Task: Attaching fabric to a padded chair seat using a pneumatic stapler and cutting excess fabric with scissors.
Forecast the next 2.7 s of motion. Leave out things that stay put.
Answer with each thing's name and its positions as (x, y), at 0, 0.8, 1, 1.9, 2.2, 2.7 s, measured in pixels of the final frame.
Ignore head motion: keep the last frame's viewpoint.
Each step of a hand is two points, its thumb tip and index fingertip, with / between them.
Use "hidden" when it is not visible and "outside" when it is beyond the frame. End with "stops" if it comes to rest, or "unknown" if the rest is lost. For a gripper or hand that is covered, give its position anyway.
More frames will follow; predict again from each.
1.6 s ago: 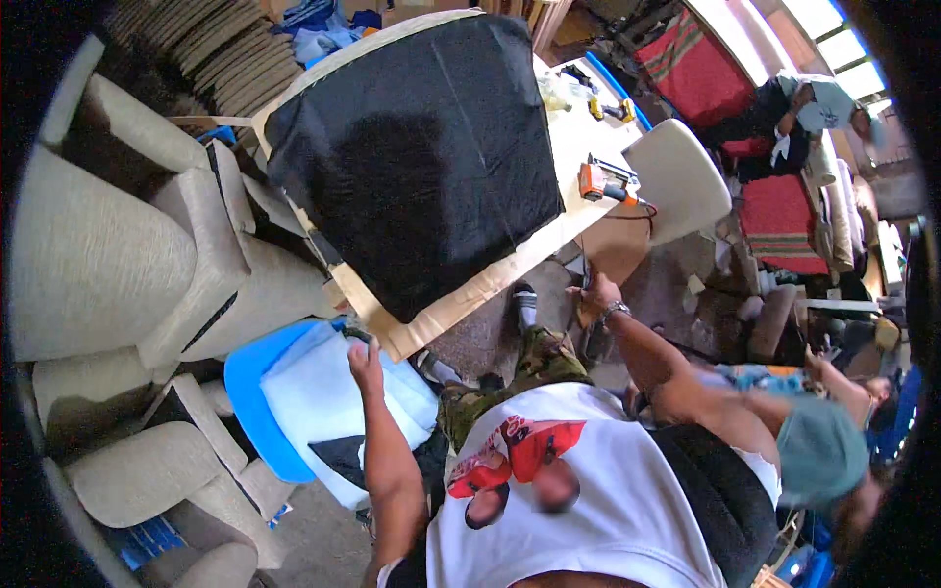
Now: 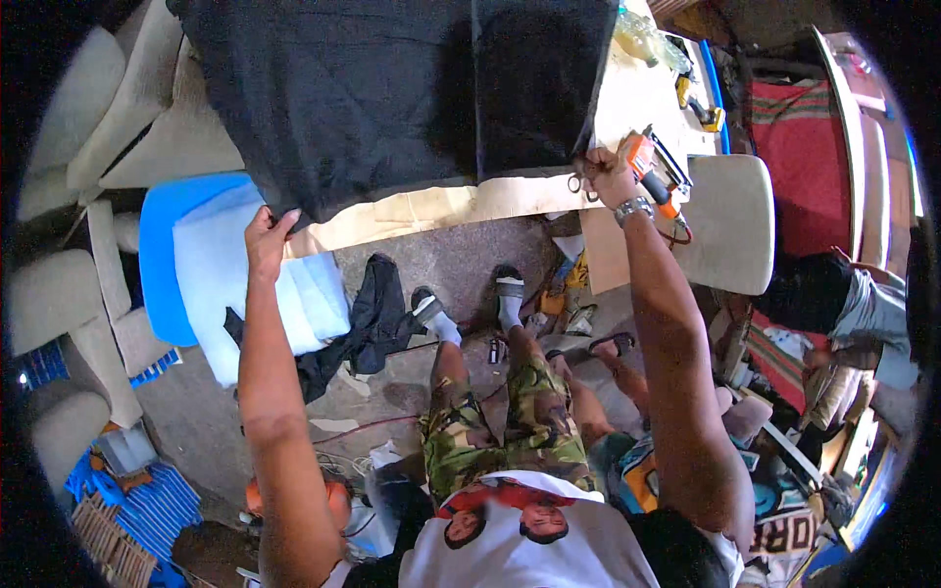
large black fabric sheet: (404, 91) (433, 29) (431, 78) (619, 70) (678, 45) (736, 35)
left hand: (293, 211)/(287, 207) (312, 218)/(307, 210) (287, 216)/(283, 197) (470, 126)/(466, 114) (554, 53)/(543, 32) (729, 53)/(726, 35)
right hand: (581, 170)/(583, 165) (615, 165)/(593, 169) (606, 159)/(597, 148) (727, 117)/(707, 120) (757, 102)/(755, 93) (803, 94)/(791, 89)

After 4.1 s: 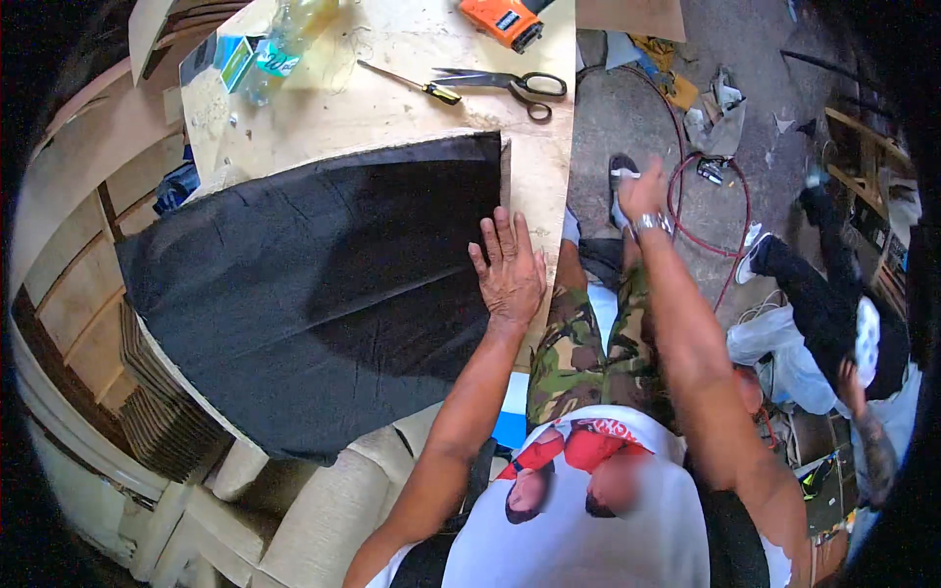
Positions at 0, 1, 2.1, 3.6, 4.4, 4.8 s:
large black fabric sheet: (331, 287) (331, 309) (338, 303) (342, 324) (330, 297) (311, 305)
orange pneumatic stapler: (503, 19) (503, 19) (503, 19) hidden (511, 43) (549, 177)
left hand: (530, 255)/(508, 219) (519, 258)/(503, 232) (504, 251)/(503, 222) (474, 249)/(475, 214) (486, 230)/(478, 183) (475, 229)/(469, 179)
right hand: (619, 170)/(633, 152) (725, 146)/(732, 144) (502, 161)/(499, 167) (474, 203)/(481, 198) (523, 24)/(512, 7) (619, 176)/(596, 137)

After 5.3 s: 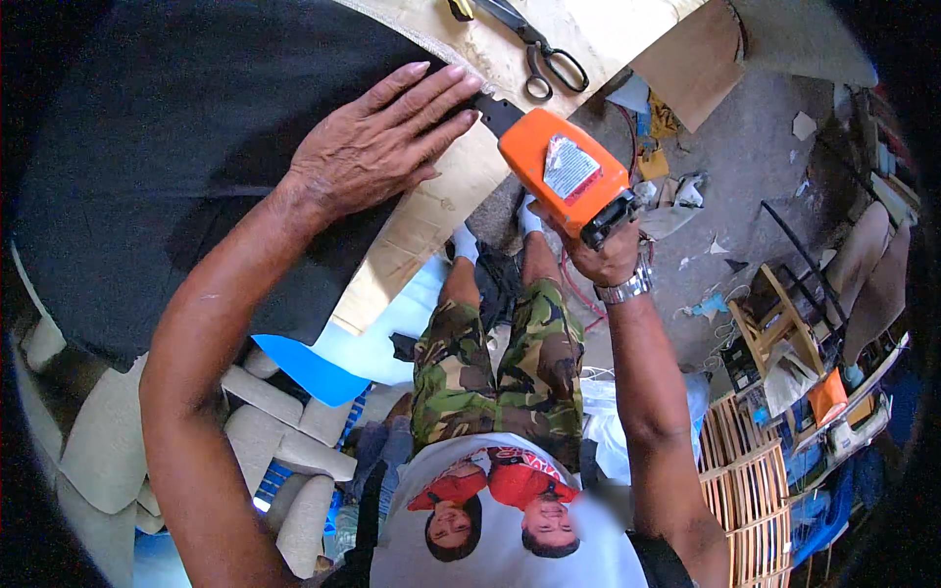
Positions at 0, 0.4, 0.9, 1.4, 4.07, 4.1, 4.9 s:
large black fabric sheet: (176, 162) (175, 165) (175, 162) (184, 240) (199, 214) (200, 209) (193, 207)
orange pneumatic stapler: (563, 173) (563, 170) (627, 119) hidden hidden hidden hidden
left hand: (430, 172)/(470, 113) (432, 167)/(468, 114) (424, 178)/(461, 111) (364, 378)/(366, 367) (318, 334)/(318, 330) (321, 327)/(321, 324) (314, 331)/(313, 317)
right hand: (549, 217)/(563, 197) (552, 213)/(563, 195) (629, 169)/(642, 113) (566, 27)/outside (356, 315)/(359, 309) (350, 309)/(352, 302) (313, 322)/(307, 325)

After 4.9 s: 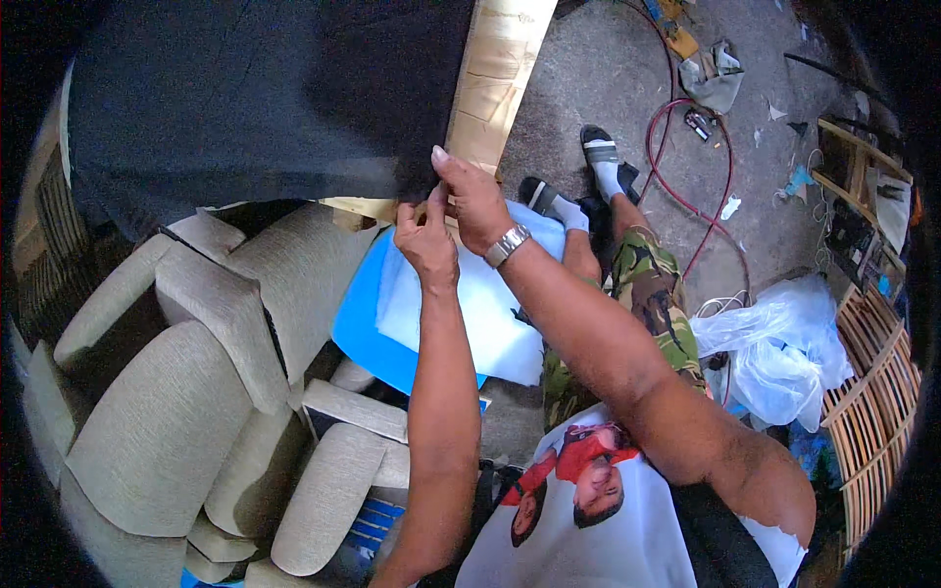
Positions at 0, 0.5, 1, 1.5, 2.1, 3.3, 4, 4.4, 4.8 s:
large black fabric sheet: (272, 96) (258, 52) (242, 85) (259, 106) (261, 115) (265, 92) (268, 86) (301, 114) (317, 112)
orange pneumatic stapler: hidden hidden hidden hidden hidden hidden hidden outside (603, 99)
left hand: (436, 191)/(430, 182) (420, 158)/(431, 170) (434, 159)/(427, 185) (444, 185)/(438, 181) (363, 180)/(380, 187) (443, 201)/(445, 143) (397, 197)/(416, 162) (394, 199)/(411, 167) (392, 191)/(409, 157)
right hand: (437, 156)/(427, 176) (431, 170)/(431, 178) (472, 159)/(474, 163) (449, 152)/(449, 161) (460, 150)/(463, 163) (520, 166)/(517, 158) outside outside (597, 145)/(599, 120)

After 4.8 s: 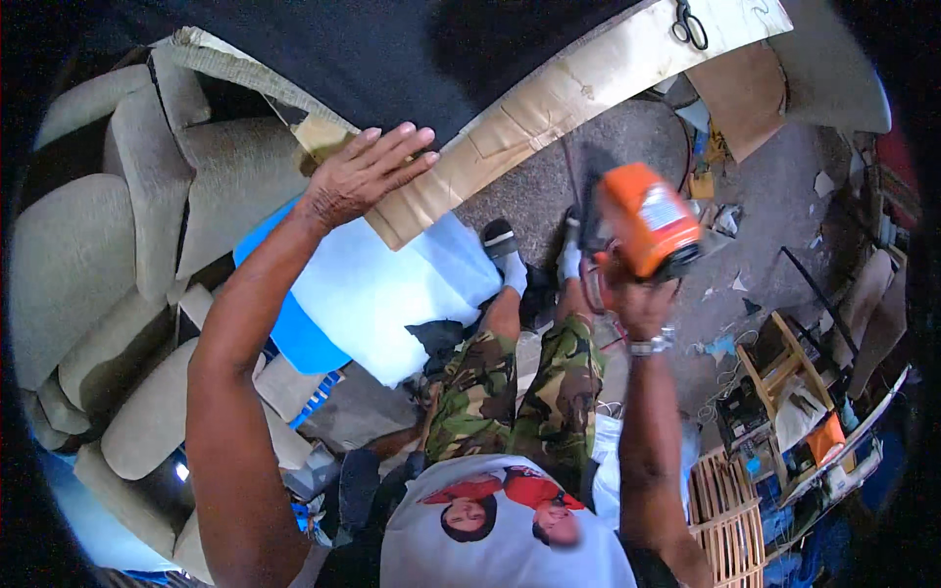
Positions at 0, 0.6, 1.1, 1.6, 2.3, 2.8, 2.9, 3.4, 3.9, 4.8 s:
large black fabric sheet: (375, 47) (441, 91) (443, 101) (447, 102) (433, 71) (486, 5) (486, 5) outside (537, 1) (429, 54)
orange pneumatic stapler: (644, 220) (505, 190) (501, 196) (484, 197) (550, 296) (748, 181) (766, 124) (786, 31) (762, 28) (624, 37)
left hand: (392, 175)/(432, 154) (374, 182)/(416, 162) (374, 187)/(412, 164) (367, 184)/(398, 159) (367, 209)/(387, 171) (670, 107)/(686, 64) (659, 71)/(676, 21) (690, 49)/(705, 12) (657, 59)/(653, 29) (522, 110)/(512, 77)
right hand: (612, 256)/(627, 234) (498, 240)/(509, 222) (506, 246)/(508, 221) (491, 250)/(497, 212) (562, 339)/(565, 297) (746, 219)/(750, 208) (758, 160)/(762, 145) (797, 78)/(794, 56) (769, 77)/(765, 55) (635, 90)/(641, 72)

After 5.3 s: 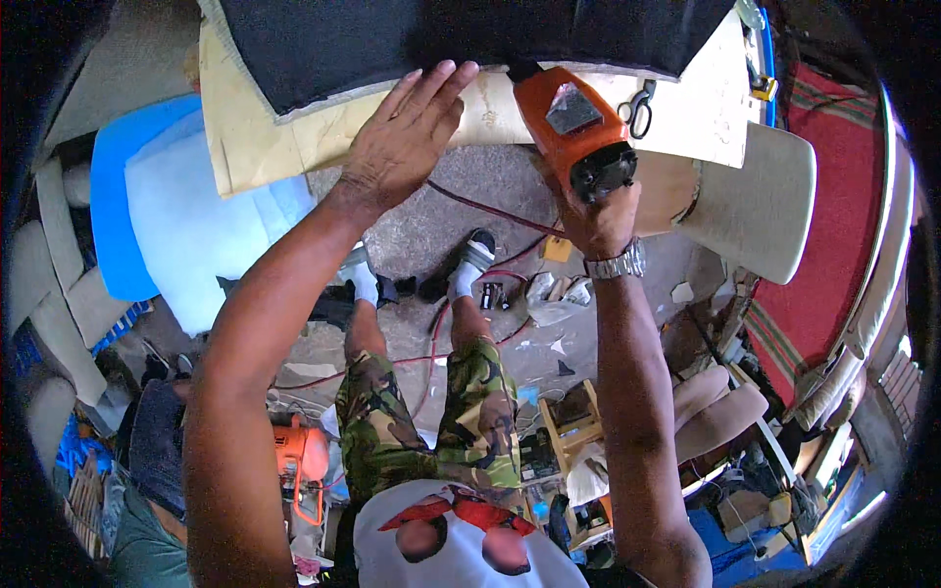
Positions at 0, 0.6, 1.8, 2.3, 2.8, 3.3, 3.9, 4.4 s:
large black fabric sheet: (456, 32) (419, 44) hidden hidden hidden hidden hidden hidden
orange pneumatic stapler: (573, 125) (475, 139) (653, 393) (796, 319) (866, 215) (797, 139) (781, 139) (779, 134)
left hand: (443, 134)/(457, 96) (330, 153)/(333, 119) (316, 392)/(315, 388) (698, 364)/(701, 305) (821, 209)/(809, 184) outside outside outside
right hand: (540, 174)/(565, 164) (442, 194)/(467, 172) (635, 422)/(651, 404) (779, 369)/(762, 354) (866, 222)/(854, 220) (801, 145)/(794, 161) (786, 148)/(779, 156) (786, 144)/(780, 158)

